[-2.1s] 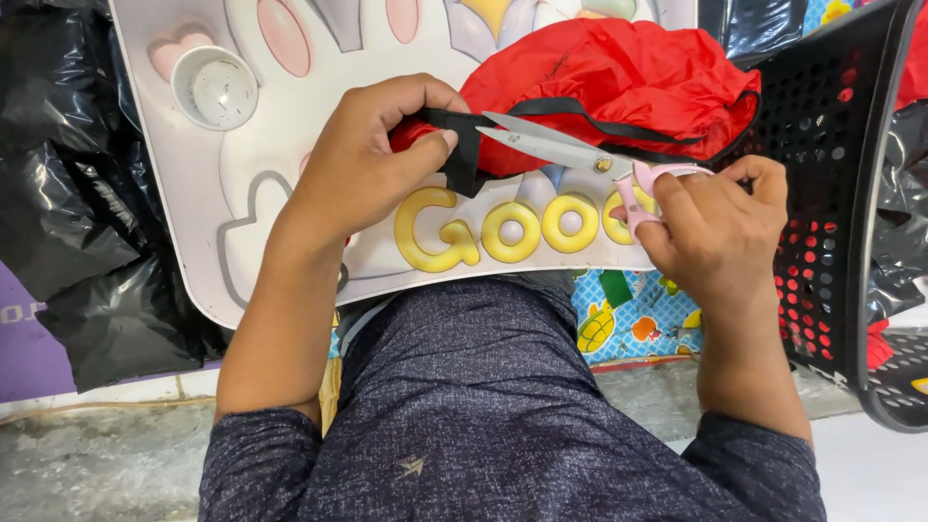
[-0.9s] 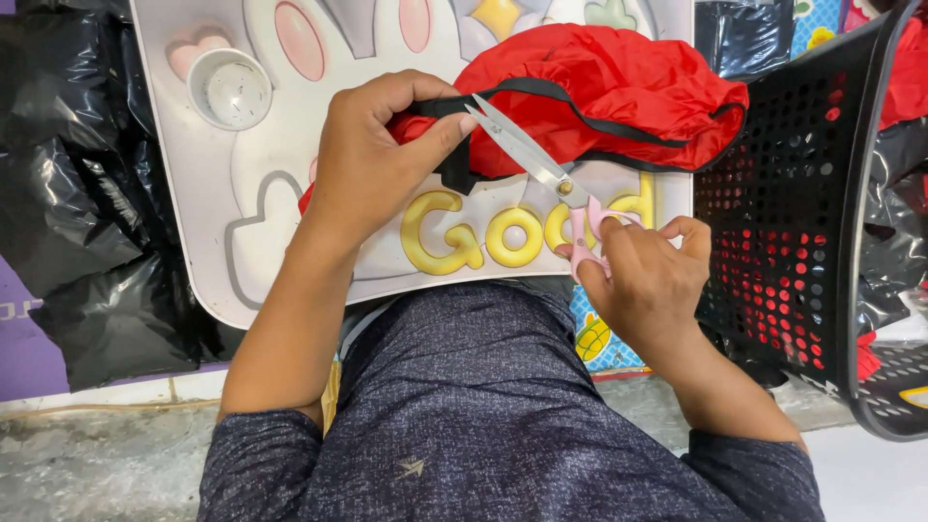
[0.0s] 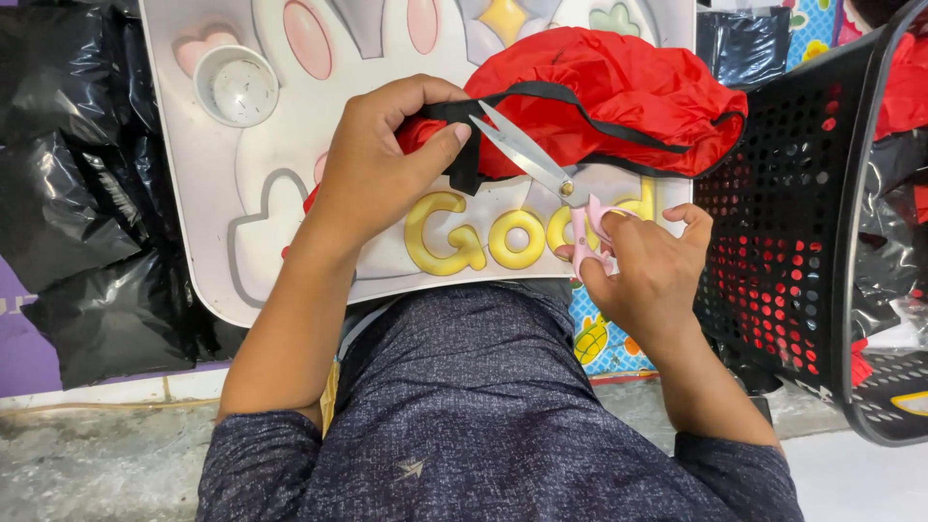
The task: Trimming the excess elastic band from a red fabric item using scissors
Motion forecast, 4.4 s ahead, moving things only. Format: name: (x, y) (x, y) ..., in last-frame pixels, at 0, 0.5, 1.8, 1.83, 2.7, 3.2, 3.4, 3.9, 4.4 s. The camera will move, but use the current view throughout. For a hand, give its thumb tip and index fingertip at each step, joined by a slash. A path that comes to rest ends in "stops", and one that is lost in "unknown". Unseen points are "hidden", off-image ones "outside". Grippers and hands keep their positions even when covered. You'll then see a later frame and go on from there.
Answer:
pink-handled scissors: (567, 187) (567, 178) (571, 177) (578, 175) (582, 168) (591, 164) (627, 153) (591, 162) (588, 159)
left hand: (456, 131)/(475, 110) (455, 133)/(471, 119) (460, 142)/(471, 127) (460, 142)/(470, 128) (464, 155)/(464, 147) (461, 159)/(462, 149) (457, 156)/(466, 152) (452, 161)/(468, 157) (457, 166)/(467, 164)
right hand: (562, 235)/(606, 234) (618, 223)/(611, 217) (589, 226)/(611, 219) (593, 226)/(615, 219) (606, 205)/(646, 196) (659, 187)/(660, 199) (633, 196)/(687, 190) (651, 177)/(669, 184) (630, 172)/(670, 187)

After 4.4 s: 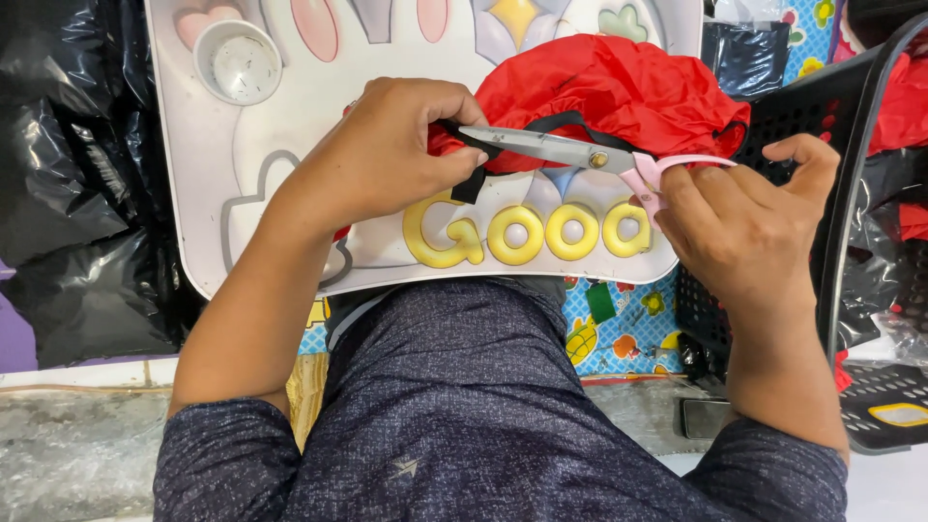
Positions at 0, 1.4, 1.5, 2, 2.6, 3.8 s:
red fabric cover with black elastic trim: (583, 99) (569, 64) (569, 64) (556, 71) (558, 53) (545, 72)
pink-handled scissors: (599, 158) hidden hidden hidden hidden (606, 208)
left hand: (468, 157)/(479, 156) (480, 115)/(481, 137) (491, 118)/(483, 136) (500, 133)/(496, 156) (490, 127)/(498, 67) (501, 136)/(508, 124)
right hand: (641, 173)/(679, 190) (633, 255)/(640, 257) (632, 251)/(638, 252) (628, 258)/(628, 252) (643, 287)/(645, 276) (612, 250)/(646, 251)

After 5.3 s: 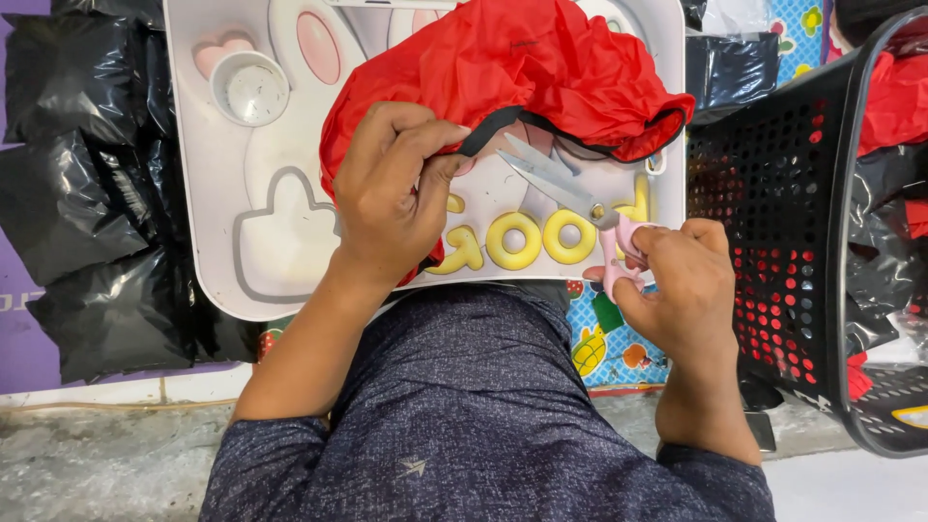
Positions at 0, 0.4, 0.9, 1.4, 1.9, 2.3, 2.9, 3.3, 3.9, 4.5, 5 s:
red fabric cover with black elastic trim: (490, 78) (492, 79) (490, 80) (483, 81) (478, 82) (481, 84) (490, 94) (497, 97) (495, 95) (487, 99) (487, 99)
pink-handled scissors: (597, 212) (580, 209) (589, 209) (579, 206) (573, 212) (605, 200) (597, 200) stops
left hand: (452, 136)/(458, 132) (455, 142)/(461, 138) (445, 136)/(463, 146) (440, 136)/(452, 148) (435, 138)/(447, 144) (429, 142)/(441, 136) (437, 148)/(458, 146) (444, 150)/(467, 146) (450, 156)/(478, 147) stops
right hand: (598, 260)/(633, 243) (615, 246)/(624, 252) (594, 262)/(630, 253) (600, 251)/(621, 263) (608, 266)/(619, 270) (595, 255)/(637, 260) (627, 234)/(662, 246) (647, 224)/(661, 236) (626, 224)/(664, 236) (660, 223)/(660, 221) (629, 220)/(652, 223)

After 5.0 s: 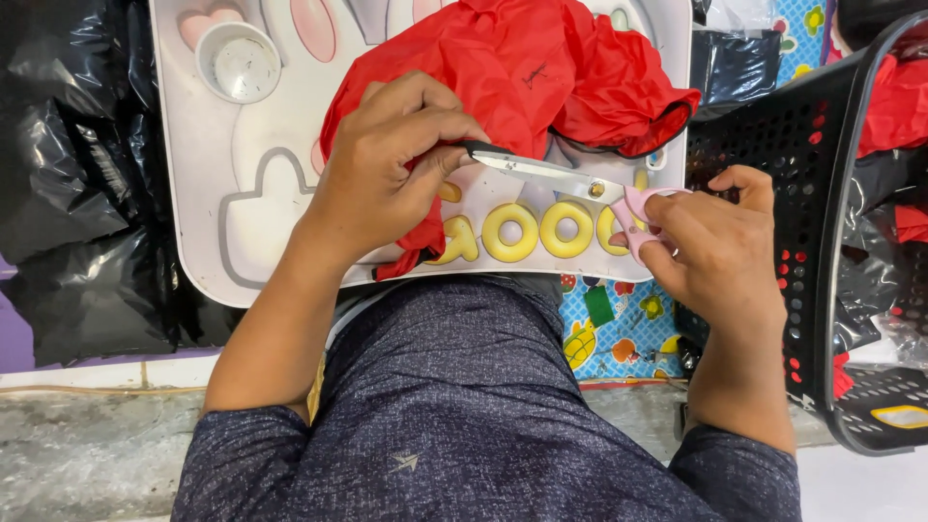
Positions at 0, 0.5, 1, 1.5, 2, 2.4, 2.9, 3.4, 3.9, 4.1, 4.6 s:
red fabric cover with black elastic trim: (493, 84) (545, 62) (544, 57) (545, 71) (531, 107) (517, 119) (534, 134) (519, 124) (496, 113) (497, 115) (489, 112)
pink-handled scissors: (596, 188) (807, 207) hidden hidden hidden hidden hidden hidden hidden hidden hidden
left hand: (455, 146)/(479, 140) (426, 52)/(426, 52) (436, 71)/(489, 71) (460, 100)/(480, 99) (452, 164)/(462, 183) (430, 154)/(416, 161) (363, 213)/(367, 209) (406, 239)/(415, 280) (485, 179)/(464, 147) (492, 179)/(472, 182) (497, 183)/(488, 190)
right hand: (630, 216)/(654, 220) (741, 258)/(752, 261) (614, 276)/(631, 278) (735, 239)/(736, 241) (560, 169)/(560, 170) (605, 175)/(610, 178) (629, 180)/(626, 178) (585, 174)/(584, 174) (532, 181)/(540, 175) (543, 190)/(544, 184) (561, 186)/(556, 191)

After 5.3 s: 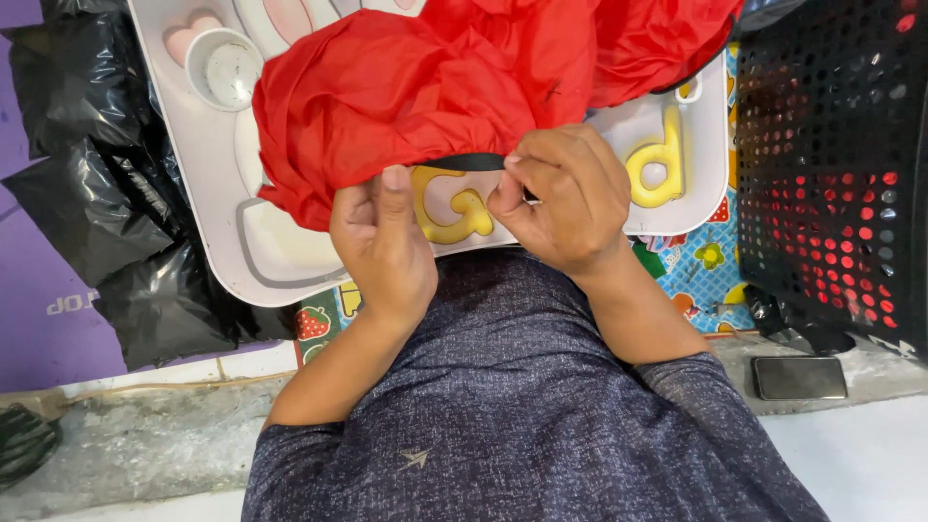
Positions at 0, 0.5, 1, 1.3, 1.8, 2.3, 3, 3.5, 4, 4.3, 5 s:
red fabric cover with black elastic trim: (471, 90) (453, 95) (458, 81) (526, 121) (530, 104) (494, 87) (512, 90) (533, 77) (536, 71) (529, 71) (485, 79)
left hand: (392, 165)/(387, 146) (270, 172)/(274, 139) (189, 196)/(180, 87) (301, 251)/(290, 149) (445, 196)/(457, 184) (424, 99)/(440, 108) (244, 25)/(271, 14) (480, 195)/(470, 160) (387, 127)/(416, 131) (417, 128)/(416, 110) (431, 156)/(445, 153)
right hand: (501, 163)/(506, 165) (548, 131)/(533, 134) (645, 119)/(628, 112) (662, 113)/(657, 92) (593, 108)/(640, 92) (518, 133)/(524, 105) (628, 115)/(646, 57) (665, 71)/(666, 66) (657, 76)/(661, 102) (658, 87)/(648, 107) (597, 114)/(564, 96)

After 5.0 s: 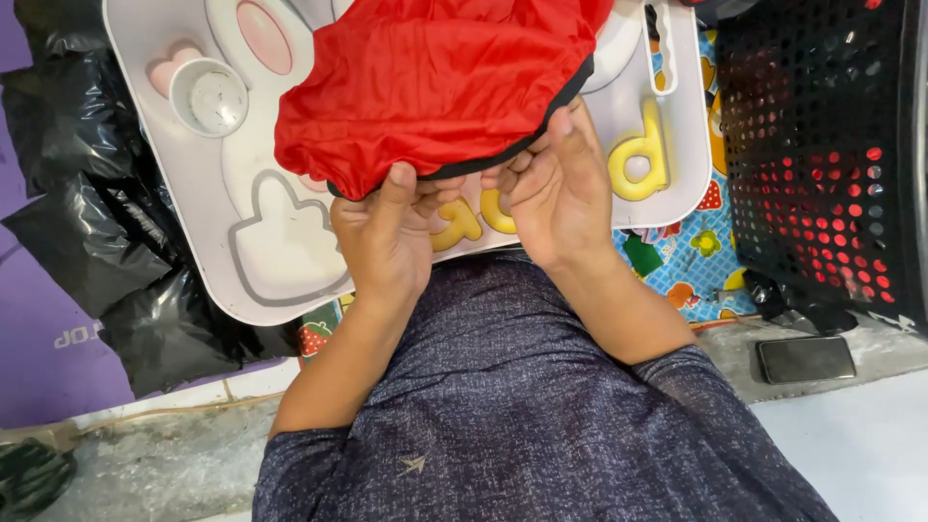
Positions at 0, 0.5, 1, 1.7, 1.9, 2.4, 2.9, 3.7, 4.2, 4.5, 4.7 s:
red fabric cover with black elastic trim: (450, 87) (445, 85) (435, 89) (431, 89) (434, 89) (438, 87) (436, 92) (479, 89) (455, 96) (464, 97) (467, 98)
left hand: (404, 166)/(419, 161) (348, 169)/(332, 148) (290, 159)/(316, 151) (251, 181)/(312, 139) (250, 192)/(300, 124) (244, 194)/(285, 124) (238, 198)/(282, 132) (324, 176)/(344, 160) (335, 202)/(330, 160) (363, 198)/(386, 164) (401, 195)/(435, 184)
right hand: (560, 113)/(529, 98) (548, 111)/(553, 108) (541, 113)/(546, 110) (568, 100)/(562, 88) (573, 98)/(560, 93) (580, 97)/(563, 87) (587, 97)/(563, 100) (545, 126)/(537, 108) (595, 117)/(573, 123) (539, 200)/(521, 128) (504, 222)/(498, 137)

